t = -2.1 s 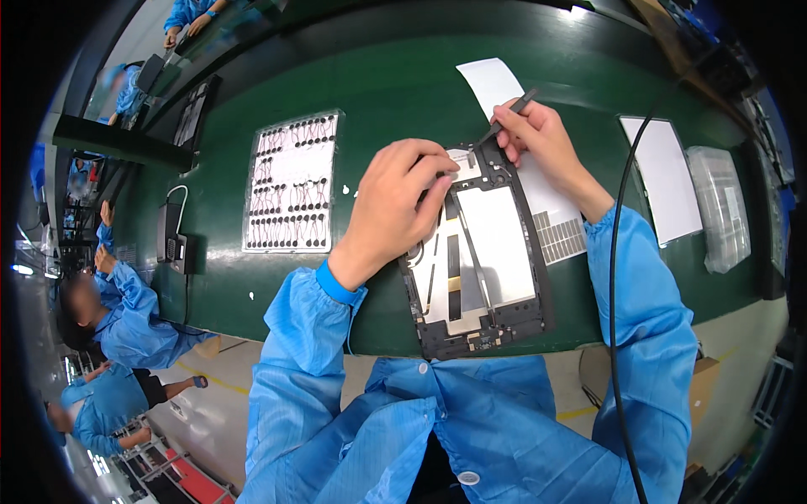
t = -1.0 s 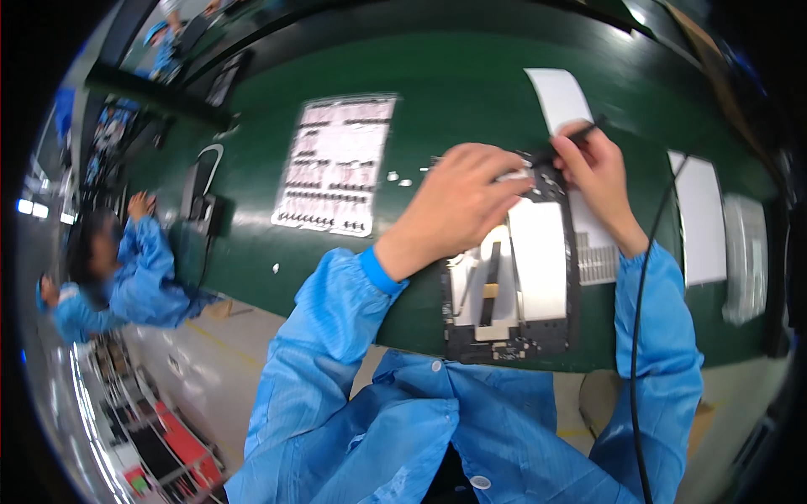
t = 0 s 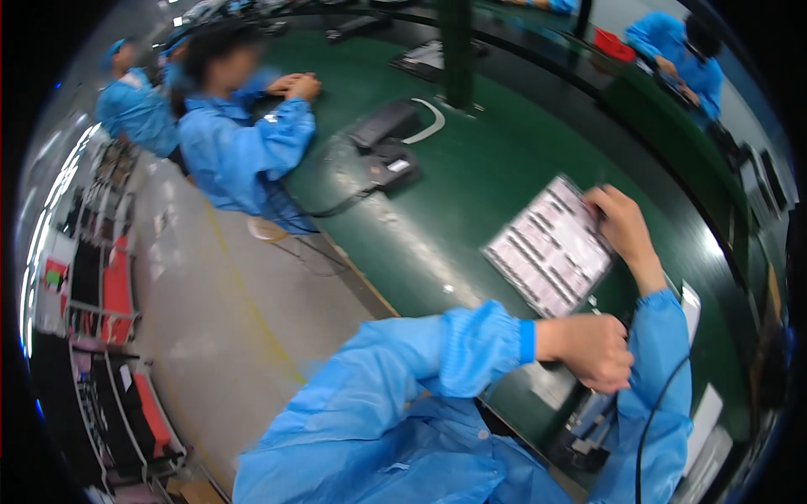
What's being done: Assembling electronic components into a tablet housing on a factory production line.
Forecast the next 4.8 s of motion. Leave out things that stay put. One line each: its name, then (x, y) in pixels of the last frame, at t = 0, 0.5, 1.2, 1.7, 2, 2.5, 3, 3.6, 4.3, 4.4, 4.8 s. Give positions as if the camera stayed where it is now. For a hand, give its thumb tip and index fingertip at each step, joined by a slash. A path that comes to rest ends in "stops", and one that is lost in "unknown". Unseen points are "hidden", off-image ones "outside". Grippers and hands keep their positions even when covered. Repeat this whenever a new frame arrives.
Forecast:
black tweezers: (598, 202) (606, 217) (616, 239) (621, 238) (636, 240) (670, 337) (666, 377) (676, 364) (664, 358) (665, 362) (657, 398)
left hand: (618, 382)/(600, 366) (591, 235)/(597, 230) (579, 237)/(571, 237) (581, 230)/(580, 227) (579, 226)/(577, 222) (632, 311)/(659, 299) (639, 372)/(648, 370) (642, 366)/(642, 364) (640, 363)/(640, 356) (640, 362)/(642, 353) (629, 340)/(638, 332)
right hand: (598, 211)/(591, 202) (603, 228)/(616, 229) (590, 238)/(604, 234) (594, 231)/(604, 229) (614, 223)/(622, 229) (648, 328)/(663, 327) (643, 370)/(659, 374) (664, 357)/(675, 355) (642, 359)/(659, 352) (643, 362)/(661, 356) (637, 396)/(650, 397)

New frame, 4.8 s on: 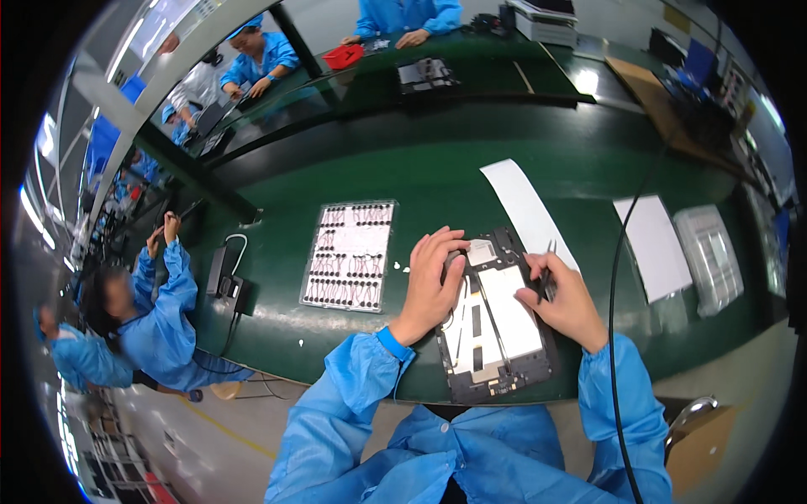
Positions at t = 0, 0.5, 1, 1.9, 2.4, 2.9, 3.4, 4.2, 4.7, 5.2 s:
black tweezers: (547, 270) (512, 119) (415, 108) (500, 139) (588, 186) (569, 256) (582, 256) (585, 265) (590, 261) (604, 248)
black tablet housing with silver panel: (492, 318) (444, 155) (352, 148) (318, 156) stops
black tablet housing with silver panel: (426, 76) (426, 76) (426, 76) (482, 177) (525, 283) (459, 285) (465, 296) stops
left hand: (460, 259)/(465, 245) (437, 248)/(432, 227) (479, 261)/(476, 239) (495, 269)/(502, 262) (473, 248)/(500, 231) (437, 275)/(406, 227) (456, 295)/(458, 240) unknown
right hand: (523, 287)/(539, 276) (491, 124)/(506, 114) (405, 109)/(410, 101) (482, 55)/(474, 44) (571, 196)/(559, 176) (561, 258)/(550, 242) (571, 249)/(561, 230) (570, 270)/(566, 271) (576, 263)/(571, 271) (591, 244)/(585, 253)

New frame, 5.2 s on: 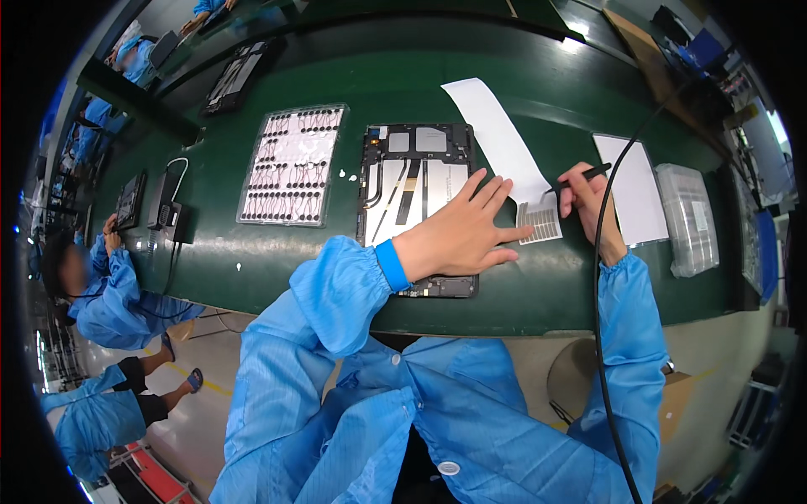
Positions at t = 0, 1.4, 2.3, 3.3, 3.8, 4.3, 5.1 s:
black tweezers: (579, 178) (425, 122) (549, 159) (555, 169) (479, 119) (475, 127) (473, 126)
black tablet housing with silver panel: (417, 207) (411, 220) (420, 223) stops
left hand: (514, 255)/(530, 227) (380, 181)/(378, 147) (446, 212)/(463, 201) (483, 216)/(505, 200) (427, 161)/(436, 146) (417, 160)/(429, 144) (422, 169)/(431, 158)
right hand: (565, 171)/(557, 180) (406, 119)/(414, 131) (539, 152)/(535, 157) (557, 160)/(550, 168) (467, 109)/(465, 124) (460, 119)/(459, 135) (456, 122)/(457, 134)

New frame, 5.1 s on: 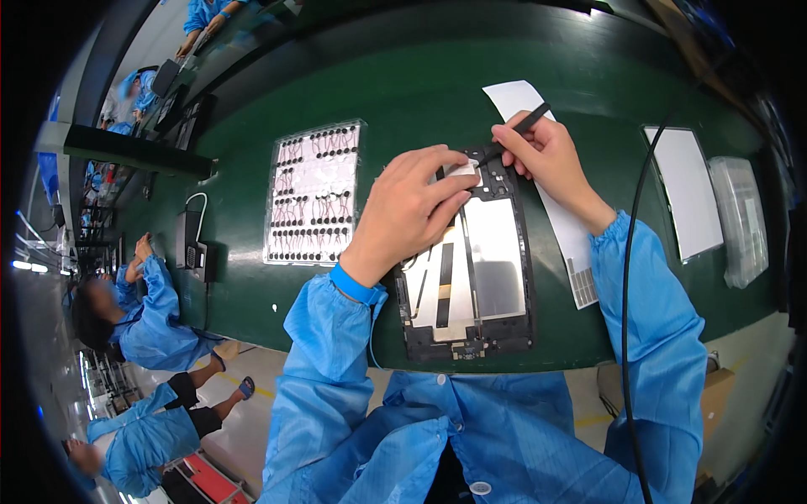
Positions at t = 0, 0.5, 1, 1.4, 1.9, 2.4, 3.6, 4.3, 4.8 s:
black tweezers: (514, 134) (531, 126) (564, 109) (535, 91) (393, 79) (372, 120) (361, 147) (355, 152) (353, 122)
left hand: (461, 192)/(470, 178) (469, 198)/(476, 184) (358, 143)/(363, 130) (348, 142)/(350, 139) (372, 135)/(361, 135) (340, 139)/(332, 138) (342, 158)/(345, 158) (337, 166)/(342, 167) (324, 144)/(331, 141)
right hand: (495, 131)/(496, 142) (515, 123)/(508, 121) (557, 101)/(546, 97) (522, 83)/(510, 77) (365, 80)/(359, 81) (353, 123)/(349, 116) (348, 155)/(337, 149) (354, 169)/(343, 162) (338, 137)/(330, 125)

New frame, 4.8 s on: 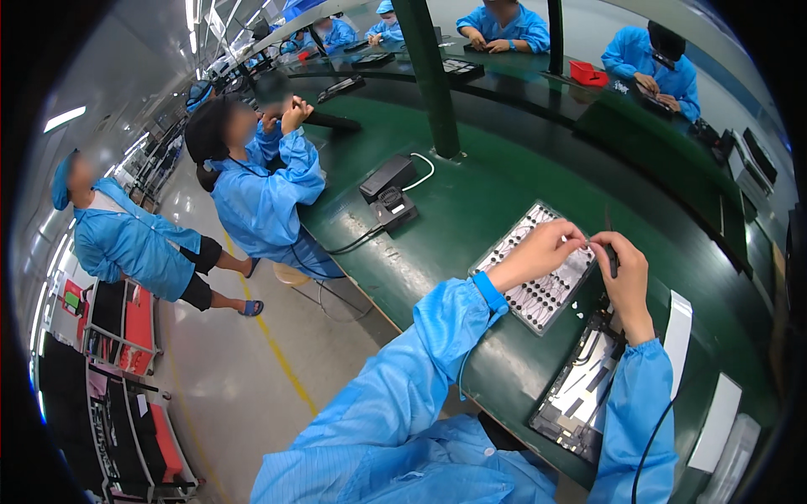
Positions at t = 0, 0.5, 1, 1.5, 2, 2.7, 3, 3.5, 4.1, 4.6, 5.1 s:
black tweezers: (610, 249) (667, 344) (654, 361) (657, 348) (654, 348) (660, 375) (653, 395) (692, 218) (686, 183) hidden hidden
black tablet housing with silver panel: (583, 388) (583, 388) (583, 388) (583, 388) (583, 388) (598, 383) (606, 379) (643, 214) (586, 173) stops
black tablet housing with silver panel: hidden hidden hidden hidden hidden hidden hidden hidden (647, 127) (643, 145) hidden
left hand: (576, 240)/(577, 241) (643, 317)/(643, 318) (633, 353)/(633, 347) (632, 357)/(633, 351) (629, 351)/(633, 341) (621, 337)/(630, 333) (613, 330)/(620, 332) (630, 342)/(638, 337) (616, 381)/(622, 388) (601, 402)/(608, 404) (610, 380)/(615, 385)
right hand: (594, 248)/(596, 237) (653, 330)/(657, 323) (645, 354)/(646, 353) (635, 350)/(650, 339) (633, 348)/(647, 338) (624, 386)/(652, 372) (622, 403)/(655, 383) (678, 217)/(694, 216) (675, 181)/(678, 174) (660, 179)/(653, 161) (710, 175)/(707, 164)

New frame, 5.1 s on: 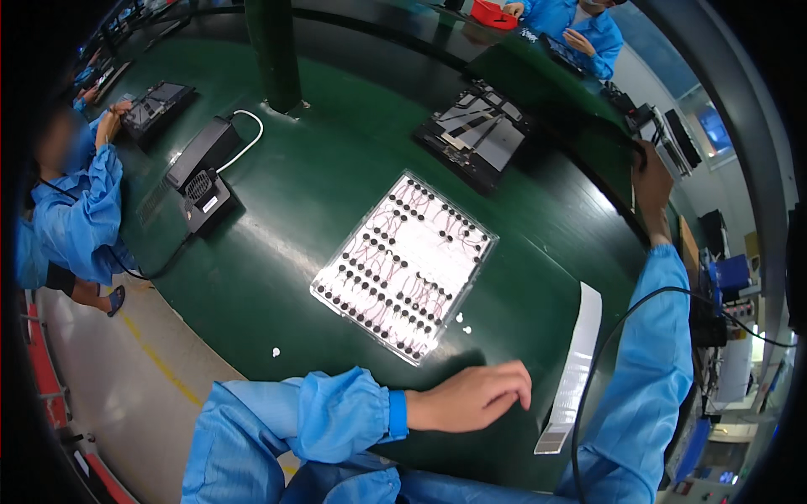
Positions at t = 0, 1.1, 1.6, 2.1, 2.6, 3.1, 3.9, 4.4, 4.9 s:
black tweezers: hidden (612, 373) (608, 388) (608, 386) (589, 380) (577, 388) (592, 344) (552, 314) (548, 313)
black tablet housing with silver panel: hidden (513, 387) (494, 367) (494, 367) (494, 367) (494, 367) (491, 372) (500, 388) (497, 387)
left hand: (513, 398)/(520, 402) (497, 378)/(508, 338) (469, 373)/(474, 307) (528, 441)/(552, 428) (527, 422)/(554, 415) (524, 422)/(550, 416) (512, 347)/(535, 282) (497, 359)/(524, 304) (495, 353)/(507, 332)
right hand: (638, 155)/(637, 142) (599, 364)/(604, 354) (605, 377)/(608, 357) (599, 373)/(598, 362) (588, 376)/(580, 367) (573, 386)/(564, 380) (590, 339)/(578, 332) (549, 306)/(539, 309) (544, 306)/(535, 306)

